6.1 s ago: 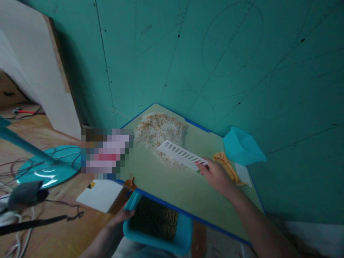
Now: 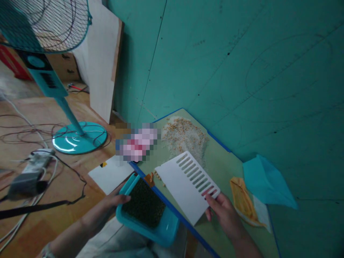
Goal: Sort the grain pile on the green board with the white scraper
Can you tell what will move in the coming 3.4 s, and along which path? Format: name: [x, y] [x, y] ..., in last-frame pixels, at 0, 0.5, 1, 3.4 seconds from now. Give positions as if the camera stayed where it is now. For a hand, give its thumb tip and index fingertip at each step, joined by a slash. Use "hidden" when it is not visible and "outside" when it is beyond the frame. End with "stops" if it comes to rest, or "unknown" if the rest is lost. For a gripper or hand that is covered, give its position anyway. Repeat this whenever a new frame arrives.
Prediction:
white slotted scraper: [188, 185] [187, 187] [190, 195] [189, 186]
right hand: [206, 194]/[202, 197] [205, 196]/[202, 199] [209, 203]/[204, 207] [208, 190]/[204, 193]

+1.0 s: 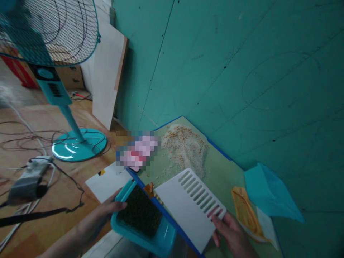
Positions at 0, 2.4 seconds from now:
white slotted scraper: [191, 206] [191, 197]
right hand: [212, 216]/[206, 220] [209, 202]/[206, 205]

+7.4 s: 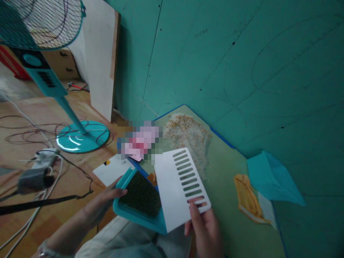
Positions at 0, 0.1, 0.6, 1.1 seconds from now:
white slotted scraper: [181, 188] [180, 187] [178, 185] [187, 183]
right hand: [192, 203]/[187, 204] [191, 203]/[186, 204] [188, 201]/[183, 202] [197, 199]/[193, 200]

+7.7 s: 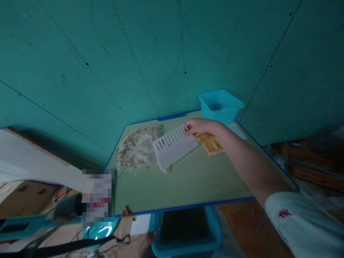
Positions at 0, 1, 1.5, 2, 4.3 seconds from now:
white slotted scraper: [175, 146] [174, 148] [174, 151] [175, 154] [171, 166]
right hand: [184, 136]/[185, 135] [184, 138]/[186, 137] [185, 141]/[185, 140] [183, 144]/[183, 143] [181, 155]/[181, 152]

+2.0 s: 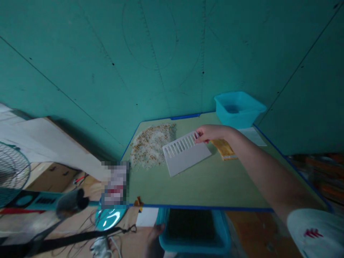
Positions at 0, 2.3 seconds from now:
white slotted scraper: [187, 153] [182, 164]
right hand: [195, 144]/[195, 143] [192, 154]/[193, 151]

